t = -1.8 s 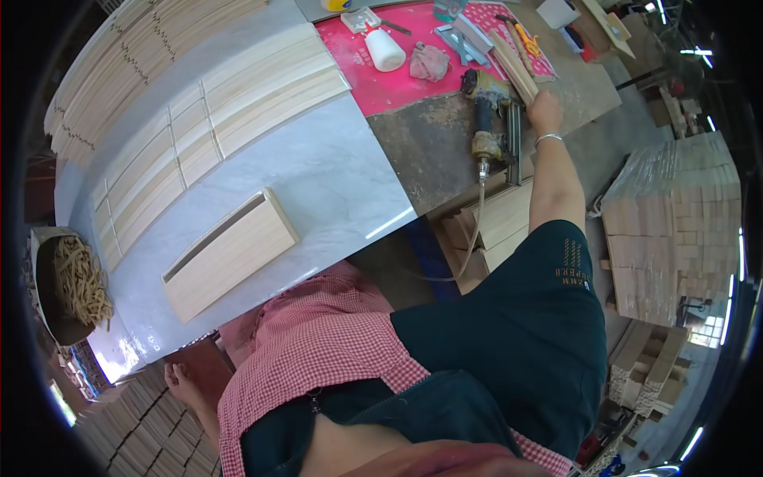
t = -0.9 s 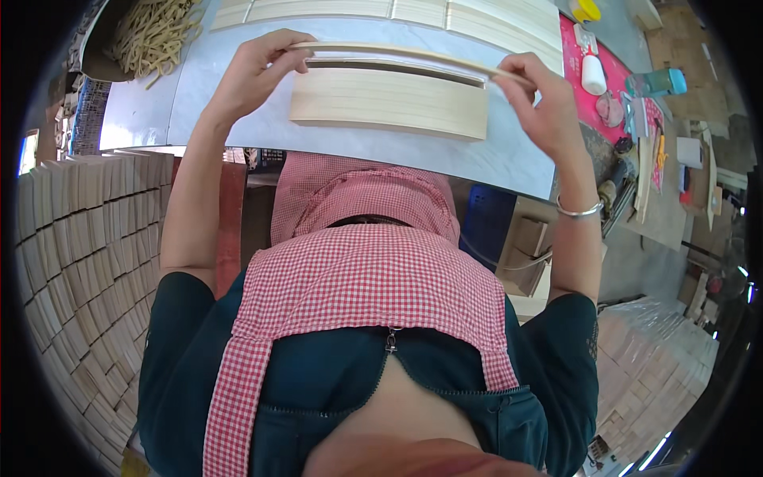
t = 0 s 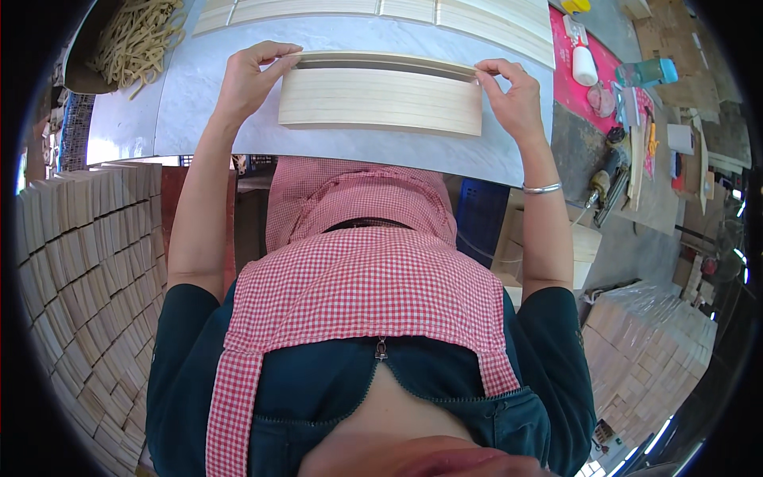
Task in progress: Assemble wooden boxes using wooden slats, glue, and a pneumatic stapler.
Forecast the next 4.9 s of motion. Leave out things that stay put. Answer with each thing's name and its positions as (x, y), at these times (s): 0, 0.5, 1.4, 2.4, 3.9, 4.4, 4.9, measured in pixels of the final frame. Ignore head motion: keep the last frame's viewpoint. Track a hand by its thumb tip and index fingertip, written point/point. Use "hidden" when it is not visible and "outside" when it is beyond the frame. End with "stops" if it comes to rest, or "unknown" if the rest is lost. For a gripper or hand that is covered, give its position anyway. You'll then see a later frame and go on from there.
long pale wooden box: (381, 98) (381, 98) (381, 98) (381, 99) (378, 101) (399, 98) (381, 93)
left hand: (294, 58)/(295, 49) (296, 55)/(298, 46) (293, 58)/(294, 53) (281, 76)/(283, 71) (280, 88)/(276, 84) (356, 107)/(356, 59) (428, 135)/(439, 93)
right hand: (481, 75)/(478, 67) (482, 70)/(479, 64) (485, 72)/(484, 72) (484, 93)/(484, 90) (478, 99)/(478, 100) (473, 98)/(480, 93) (470, 100)/(476, 90)

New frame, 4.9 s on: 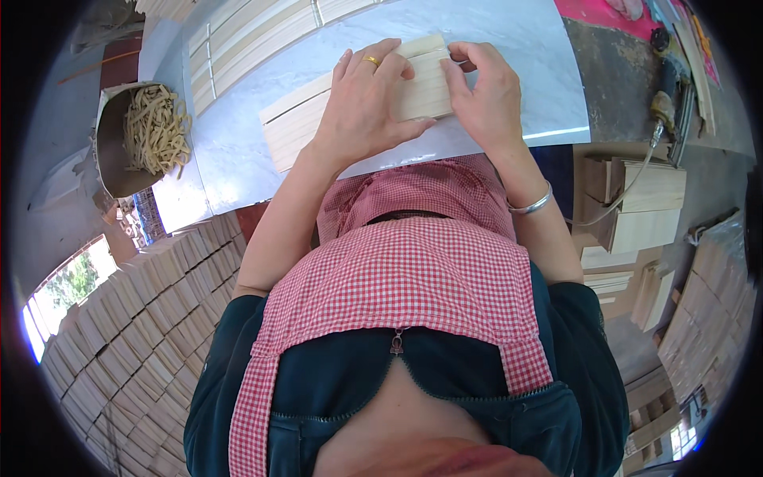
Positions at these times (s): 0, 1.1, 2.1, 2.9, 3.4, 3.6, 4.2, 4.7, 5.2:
narrow wooden slat: (324, 83) (331, 81) (333, 80) (330, 68) (332, 80) stops
left hand: (423, 123)/(408, 77) (420, 121)/(415, 50) (418, 119)/(416, 49) (401, 106)/(398, 43) (423, 111)/(413, 47) (427, 109)/(416, 44) (423, 113)/(417, 45) (415, 118)/(423, 55) (422, 123)/(427, 62)
right hand: (451, 65)/(452, 51) (447, 67)/(443, 47) (449, 73)/(450, 58) (454, 105)/(456, 104) (465, 113)/(466, 115) (471, 113)/(468, 107) (472, 110)/(471, 105) (449, 78)/(456, 70) (437, 61)/(444, 57)

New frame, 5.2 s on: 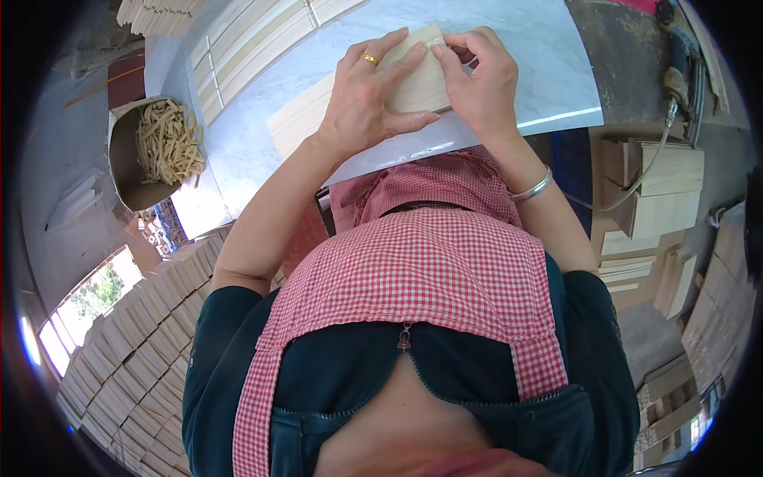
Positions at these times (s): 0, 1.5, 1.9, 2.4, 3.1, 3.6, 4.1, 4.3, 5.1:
long pale wooden box: (355, 93) (364, 93) (355, 106) (357, 110) (362, 104) (362, 104) (363, 101) (361, 106) (374, 109)
narrow wooden slat: (331, 78) (337, 73) (328, 83) (349, 69) (349, 69) (349, 69) (349, 69) (323, 89) (439, 27)
left hand: (429, 116)/(427, 54) (430, 110)/(409, 36) (419, 115)/(379, 57) (310, 168)/(299, 162) (301, 172)/(293, 169) (295, 175)/(289, 170) (337, 158)/(309, 124) (426, 119)/(397, 72) (448, 108)/(419, 71)
right hand: (437, 52)/(444, 47) (473, 100)/(474, 98) (484, 103)/(481, 93) (489, 99)/(486, 91) (481, 99)/(481, 97) (477, 99)/(478, 100) (637, 51)/(660, 44) (650, 37)/(673, 34) (660, 56)/(676, 65)

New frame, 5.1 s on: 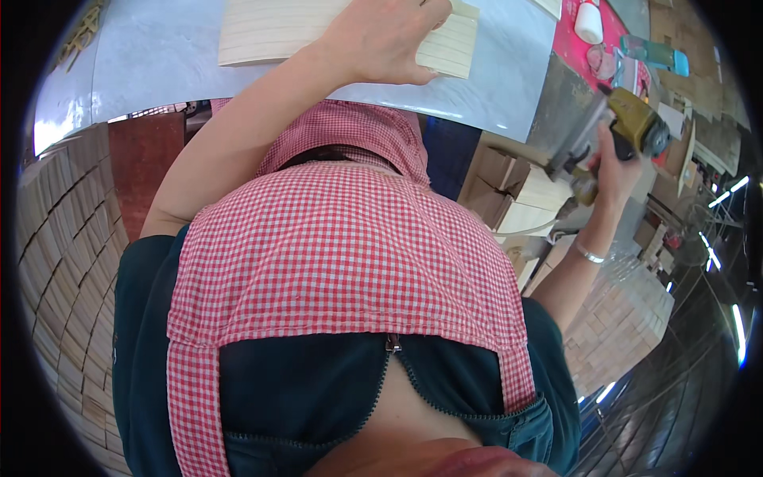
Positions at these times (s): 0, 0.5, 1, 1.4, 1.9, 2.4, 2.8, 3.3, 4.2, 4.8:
long pale wooden box: (348, 33) (346, 29) (342, 27) (363, 26) (402, 18) (404, 18) (399, 17) outside (314, 19) (369, 10)
narrow wooden slat: (465, 10) outside outside outside outside outside outside outside outside (344, 45)
yellow pneumatic stapler: (618, 134) (522, 128) (517, 121) (540, 128) (515, 108) (511, 93) (500, 89) (438, 81) (423, 103) (523, 169)
left hand: (434, 74)/(427, 30) (437, 58)/(440, 11) (436, 71)/(438, 20) (268, 59)/(267, 6) (347, 59)/(346, 10) (346, 58)/(345, 8) (336, 60)/(338, 9) (354, 53)/(353, 3) (266, 113)/(209, 45) (323, 1)/outside
right hand: (601, 132)/(606, 142) (513, 155)/(520, 147) (503, 153)/(511, 152) (525, 153)/(534, 153) (505, 136)/(516, 136) (501, 127)/(514, 127) (500, 117)/(511, 126) (455, 132)/(476, 103) (444, 137)/(464, 113) (508, 175)/(520, 166)

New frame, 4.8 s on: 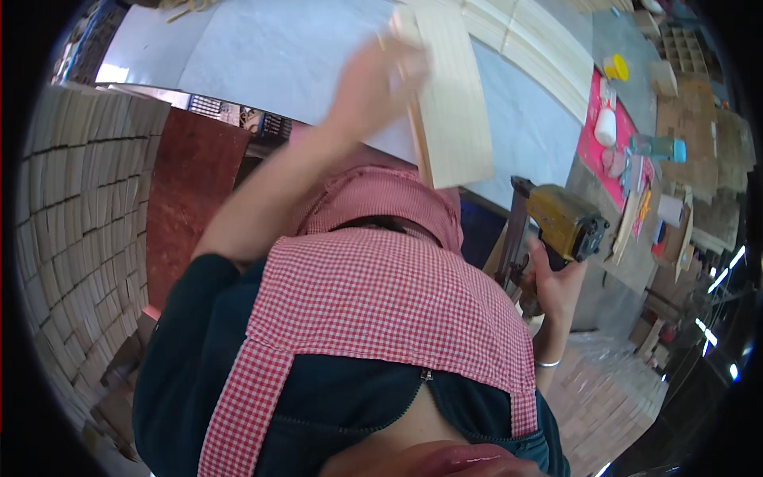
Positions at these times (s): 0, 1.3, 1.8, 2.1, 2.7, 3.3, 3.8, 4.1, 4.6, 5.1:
long pale wooden box: (451, 95) (445, 120) (449, 123) (452, 128) (454, 134) (423, 81) (421, 83) (423, 83) (433, 82) (439, 84)
narrow wooden slat: (420, 119) (416, 120) (420, 125) (424, 128) (433, 155) (378, 72) (382, 73) (385, 83) (425, 103) (430, 104)
yellow pneumatic stapler: (553, 229) (528, 226) (523, 216) (525, 220) (546, 235) (564, 209) (567, 180) (596, 201) (584, 207) (584, 207)
left hand: (423, 78)/(420, 55) (408, 9)/(403, 2) (409, 8)/(401, 1) outside/(412, 3) (425, 130)/(488, 97) (494, 139)/(488, 93) (489, 136)/(487, 92) (489, 138)/(489, 89) (343, 51)/(328, 28) (330, 69)/(317, 61)
right hand: (535, 243)/(543, 237) (506, 251)/(517, 235) (505, 243)/(516, 230) (505, 239)/(513, 241) (526, 251)/(535, 244) (545, 229)/(548, 234) (556, 196)/(563, 194) (579, 213)/(590, 208) (544, 169)/(551, 162) (505, 147)/(511, 142)

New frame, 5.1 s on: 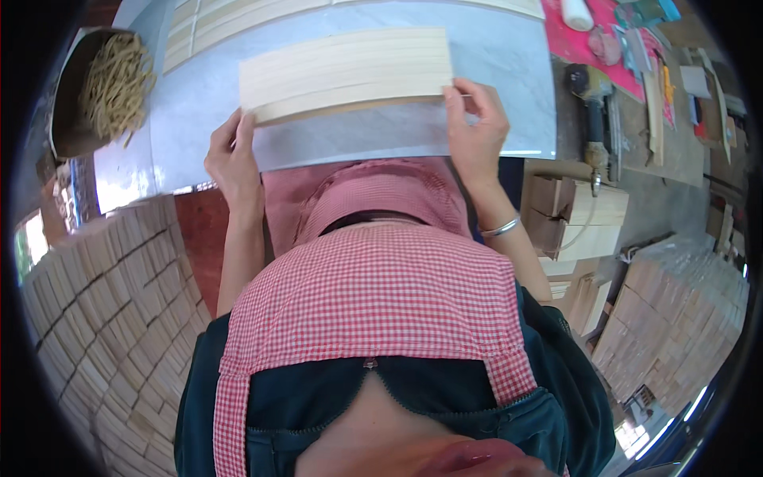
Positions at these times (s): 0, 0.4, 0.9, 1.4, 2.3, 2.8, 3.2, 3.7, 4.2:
long pale wooden box: (347, 72) (337, 79) (340, 74) (342, 72) (339, 82) (335, 76) (332, 80) (336, 77) (338, 75)
narrow wooden slat: (349, 95) (343, 104) (346, 101) (348, 95) (279, 117) (338, 99) (336, 103) (340, 102) (347, 99)
left hand: (243, 125)/(236, 122) (243, 126)/(235, 120) (242, 122)/(234, 116) (324, 101)/(299, 58) (404, 105)/(388, 63) (276, 125)/(244, 98) (256, 136)/(240, 121) (254, 138)/(236, 122) (362, 113)/(339, 52)
right hand: (444, 95)/(449, 86) (438, 97)/(438, 92) (438, 96)/(441, 86) (445, 104)/(450, 88) (445, 104)/(448, 93) (454, 100)/(456, 87) (447, 101)/(451, 86) (445, 101)/(448, 87) (567, 122)/(572, 144)

